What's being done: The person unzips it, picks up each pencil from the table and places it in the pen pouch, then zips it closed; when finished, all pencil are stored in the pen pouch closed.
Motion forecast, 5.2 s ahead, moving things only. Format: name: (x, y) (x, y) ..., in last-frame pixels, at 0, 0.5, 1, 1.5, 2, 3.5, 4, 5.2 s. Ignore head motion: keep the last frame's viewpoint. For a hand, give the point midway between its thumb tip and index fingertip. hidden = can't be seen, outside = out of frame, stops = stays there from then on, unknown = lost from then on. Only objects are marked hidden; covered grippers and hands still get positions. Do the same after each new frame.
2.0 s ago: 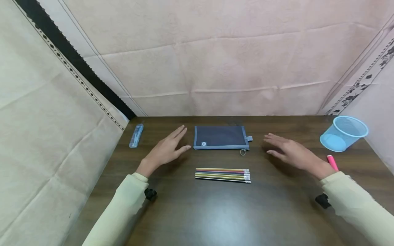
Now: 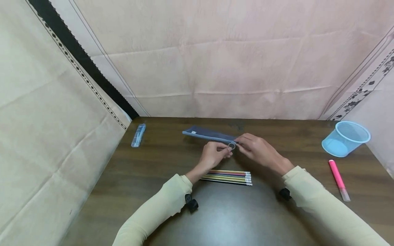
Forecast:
blue mesh zipper pen pouch: (209, 135) (208, 135) (207, 141) (209, 141) (220, 141) (226, 140) stops
left hand: (230, 149) (229, 146) (230, 146) (227, 147) (215, 143) (189, 143) (195, 141) (212, 139)
right hand: (235, 145) (235, 148) (237, 149) (238, 150) (244, 146) (255, 146) (253, 147) (228, 162)

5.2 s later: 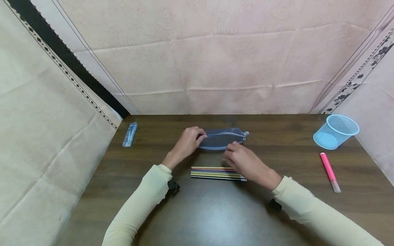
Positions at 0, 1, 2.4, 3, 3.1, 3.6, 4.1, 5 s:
yellow pencil: (215, 167) (211, 165) (230, 163) (223, 145) (223, 143) (223, 136) (225, 132) hidden
left hand: (206, 137) (206, 138) (208, 137) (210, 138) stops
right hand: (223, 159) (220, 167) (226, 162) (223, 144) (224, 141) (221, 136) (220, 136) (220, 169)

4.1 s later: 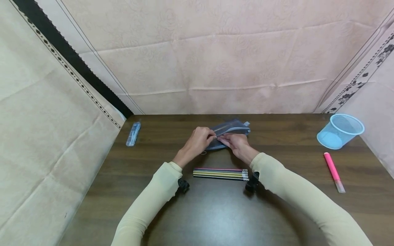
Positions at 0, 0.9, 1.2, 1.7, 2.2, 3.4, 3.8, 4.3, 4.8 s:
red pencil: (220, 169) (212, 169) (213, 169) (216, 165) (214, 164) (228, 157) (223, 143) (225, 137) hidden
right hand: (222, 135) (222, 168) (222, 169) (226, 166) (221, 165) (227, 151) (224, 137) (221, 133) (216, 143)

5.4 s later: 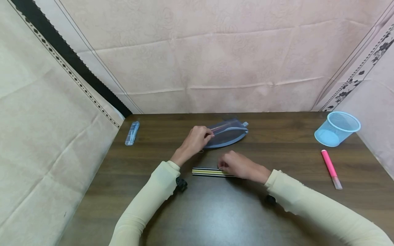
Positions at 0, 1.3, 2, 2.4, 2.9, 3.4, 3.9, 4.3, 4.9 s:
dark blue pencil: (211, 169) (217, 163) (234, 160) (229, 148) (224, 141) (224, 135) hidden hidden hidden
right hand: (219, 169) (224, 165) (230, 160) (225, 145) (225, 136) (221, 132) (220, 132) (217, 141) (217, 168)

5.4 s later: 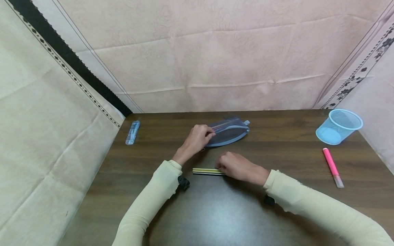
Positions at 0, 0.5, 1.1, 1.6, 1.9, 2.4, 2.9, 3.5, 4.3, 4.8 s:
yellow pencil: (208, 169) (207, 168) (210, 165) (226, 163) (230, 168) (226, 155) (224, 139) (221, 131) hidden hidden
right hand: (218, 170) (217, 170) (218, 166) (225, 166) (225, 167) (223, 151) (224, 135) (221, 130) (215, 165) (218, 172)

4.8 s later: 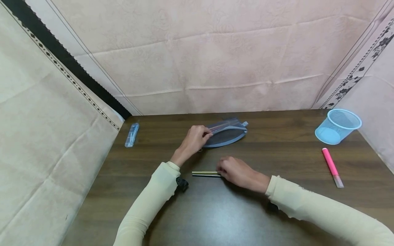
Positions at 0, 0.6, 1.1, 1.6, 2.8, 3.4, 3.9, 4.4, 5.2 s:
yellow pencil: (207, 172) (212, 165) (218, 162) (232, 166) (224, 138) (219, 133) (221, 132) hidden hidden
right hand: (217, 173) (221, 167) (223, 165) (228, 165) (226, 133) (222, 131) (223, 132) (214, 152) (219, 180)

